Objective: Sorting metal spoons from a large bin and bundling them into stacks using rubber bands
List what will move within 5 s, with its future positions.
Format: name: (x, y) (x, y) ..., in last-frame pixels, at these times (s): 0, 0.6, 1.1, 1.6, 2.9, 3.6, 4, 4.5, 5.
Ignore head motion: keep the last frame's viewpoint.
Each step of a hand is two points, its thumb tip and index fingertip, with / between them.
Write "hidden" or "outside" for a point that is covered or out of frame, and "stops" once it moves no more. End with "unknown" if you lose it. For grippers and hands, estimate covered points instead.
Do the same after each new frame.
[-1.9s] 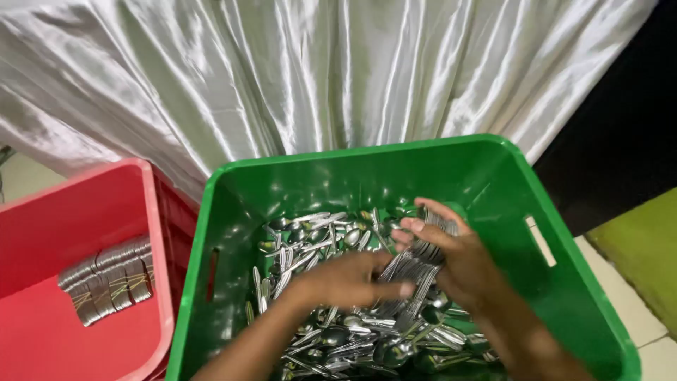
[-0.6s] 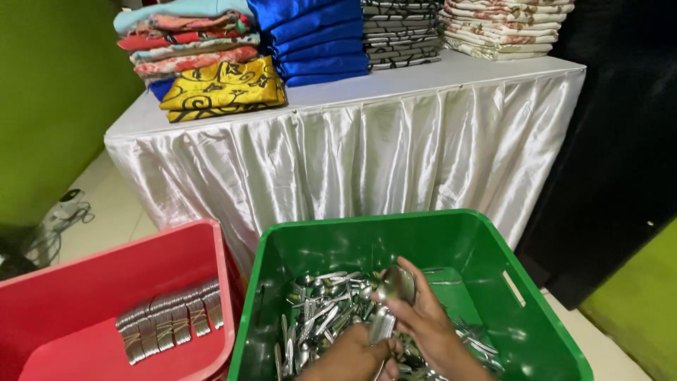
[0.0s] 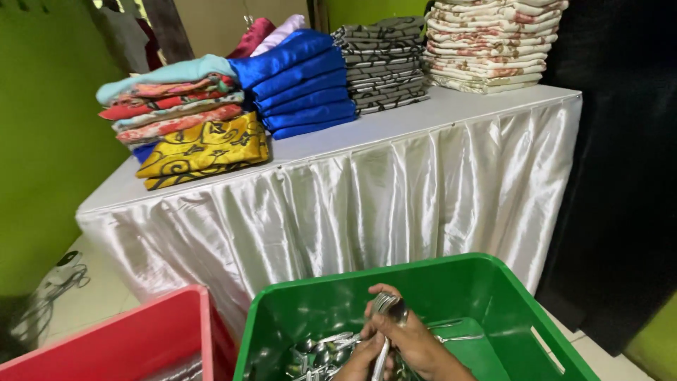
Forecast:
stack of metal spoons: (385, 328) (379, 333) (369, 333) (410, 318) (434, 323) (433, 314) (401, 330) (398, 333) (431, 324)
left hand: (377, 336)/(391, 347) (379, 337)/(393, 338) (373, 336)/(379, 339) (373, 334)/(379, 337) (377, 337)/(385, 348) (371, 331)/(378, 339) (378, 336)/(387, 341) (380, 336)/(387, 348) (370, 328)/(378, 339)
right hand: (373, 320)/(371, 290) (390, 302)/(383, 291) (367, 315)/(369, 297) (392, 302)/(394, 293) (438, 286)/(442, 279) (458, 280)/(451, 274) (390, 311)/(389, 297) (379, 321)/(385, 306) (436, 287)/(434, 281)

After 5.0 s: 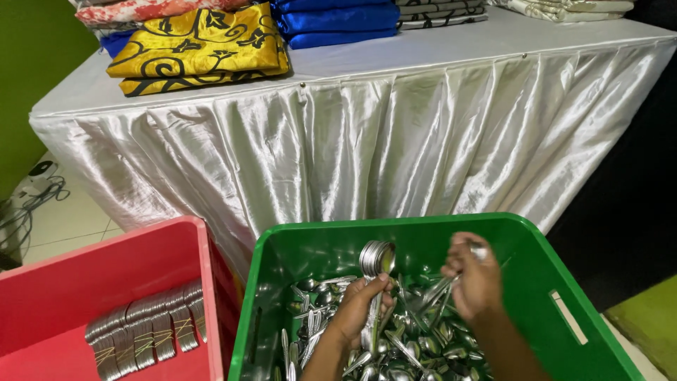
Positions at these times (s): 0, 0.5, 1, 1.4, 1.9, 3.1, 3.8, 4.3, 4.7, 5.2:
stack of metal spoons: (451, 279) (437, 272) (430, 284) (436, 270) (416, 291) (436, 280) (447, 280) (433, 275) (417, 296) (449, 274)
left hand: (384, 278)/(391, 288) (389, 280)/(397, 292) (389, 282)/(395, 297) (386, 281)/(397, 289) (393, 283)/(398, 293) (388, 278)/(399, 293) (386, 276)/(395, 295) (383, 274)/(394, 294) (393, 277)/(403, 303) (381, 272)/(392, 292)
right hand: (463, 243)/(461, 235) (455, 249)/(455, 234) (424, 254)/(427, 246) (462, 245)/(461, 231) (403, 271)/(407, 251) (450, 253)/(453, 229) (448, 243)/(451, 238) (448, 245)/(449, 234) (400, 273)/(403, 265) (463, 240)/(467, 226)

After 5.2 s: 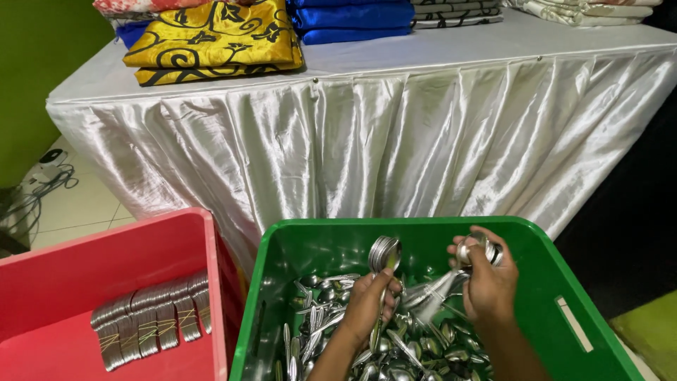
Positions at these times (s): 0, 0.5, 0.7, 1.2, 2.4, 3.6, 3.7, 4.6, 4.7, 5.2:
stack of metal spoons: (455, 275) (428, 287) (440, 276) (456, 276) (429, 286) (456, 273) (449, 276) (435, 281) (426, 287) (452, 274)
bunch of metal spoons: (382, 282) (395, 285) (390, 278) (372, 273) (396, 284) (385, 277) (386, 277) (394, 279) (399, 290) (386, 276)
left hand: (387, 271)/(397, 291) (399, 280)/(412, 293) (395, 277)/(405, 289) (373, 262)/(387, 285) (400, 277)/(413, 301) (387, 271)/(396, 300) (387, 270)/(394, 301) (395, 274)/(402, 303) (409, 281)/(411, 315) (387, 270)/(399, 295)
right hand: (471, 242)/(475, 228) (418, 262)/(419, 252) (451, 248)/(452, 238) (472, 241)/(478, 232) (419, 262)/(423, 248) (470, 242)/(480, 230) (450, 251)/(460, 237) (429, 261)/(434, 236) (414, 269)/(414, 246) (472, 245)/(484, 224)

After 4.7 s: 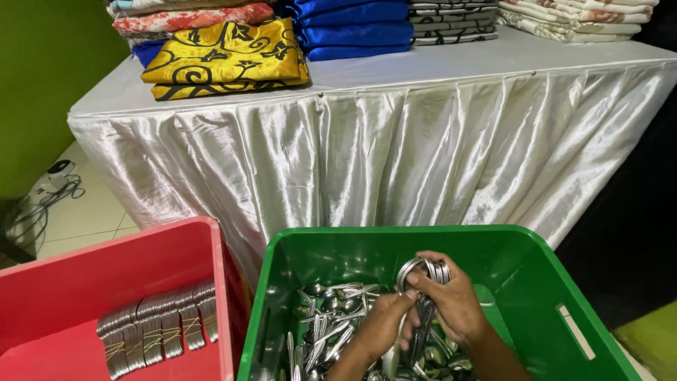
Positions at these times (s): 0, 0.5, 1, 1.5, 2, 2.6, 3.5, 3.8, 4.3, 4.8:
stack of metal spoons: (427, 296) (453, 283) (448, 288) (437, 288) (428, 292) (456, 287) (444, 290) (427, 294) (447, 289) (435, 294)
bunch of metal spoons: (401, 300) (388, 285) (382, 282) (397, 284) (389, 286) (379, 280) (373, 277) (397, 288) (387, 278) (395, 281)
left hand: (410, 291)/(413, 324) (389, 279)/(401, 304) (381, 278)/(388, 307) (398, 292)/(403, 312) (388, 284)/(396, 311) (378, 276)/(391, 307) (373, 275)/(385, 300) (400, 286)/(413, 316) (386, 279)/(390, 312) (397, 285)/(408, 310)
right hand: (415, 278)/(416, 256) (472, 255)/(484, 235) (456, 257)/(464, 244) (441, 263)/(448, 247) (422, 270)/(430, 251) (464, 257)/(472, 243) (443, 263)/(453, 244) (415, 274)/(422, 257) (443, 265)/(454, 245) (430, 274)/(437, 257)

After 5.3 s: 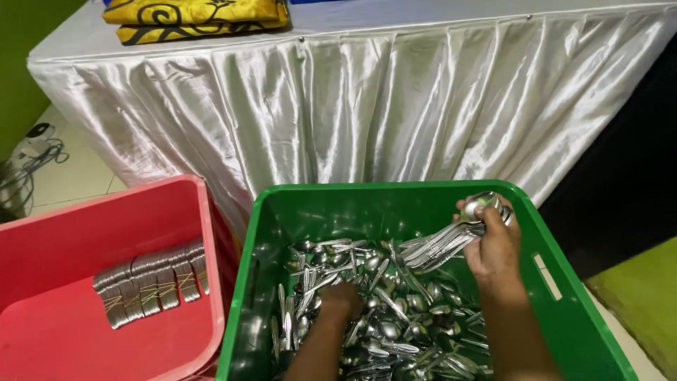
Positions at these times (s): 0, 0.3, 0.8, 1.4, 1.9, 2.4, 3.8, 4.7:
stack of metal spoons: (457, 233) (436, 247) (421, 300) (425, 305) (423, 308) (422, 313) (424, 306) (389, 298)
left hand: (355, 304)/(346, 306) (378, 259)/(364, 264) (412, 342)/(394, 345) (402, 330)/(393, 333) (400, 331)/(391, 327) (402, 344)/(394, 328) (418, 345)/(414, 343) (395, 321)/(385, 336)
right hand: (480, 212)/(486, 194) (451, 213)/(464, 208) (423, 262)/(432, 256) (427, 266)/(438, 261) (425, 265)/(436, 258) (421, 274)/(433, 266) (429, 268)/(433, 259) (415, 311)/(392, 290)

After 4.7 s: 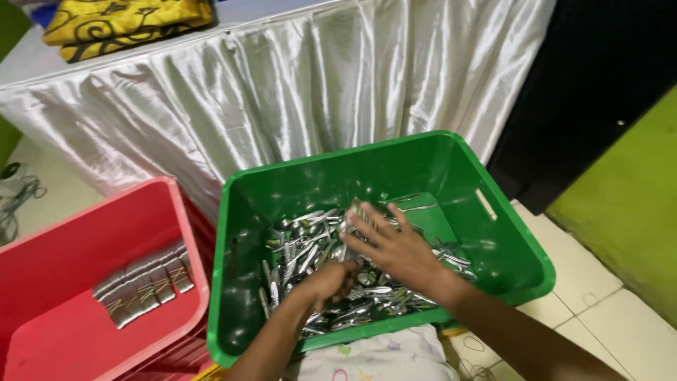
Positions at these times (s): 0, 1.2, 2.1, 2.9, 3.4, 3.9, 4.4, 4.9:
stack of metal spoons: (349, 246) (346, 265) (363, 219) (334, 228) (344, 225) (345, 222) (358, 212) (297, 198)
left hand: (359, 266)/(352, 280) (358, 230)/(359, 252) (370, 218)/(387, 239) (343, 234)/(326, 239) (351, 234)/(338, 256) (350, 231)/(340, 250) (362, 222)/(358, 242) (303, 200)/(305, 218)
right hand: (372, 252)/(345, 234) (357, 338)/(345, 284) (358, 260)/(362, 247) outside outside outside (468, 239)/(472, 218) (349, 263)/(336, 261)

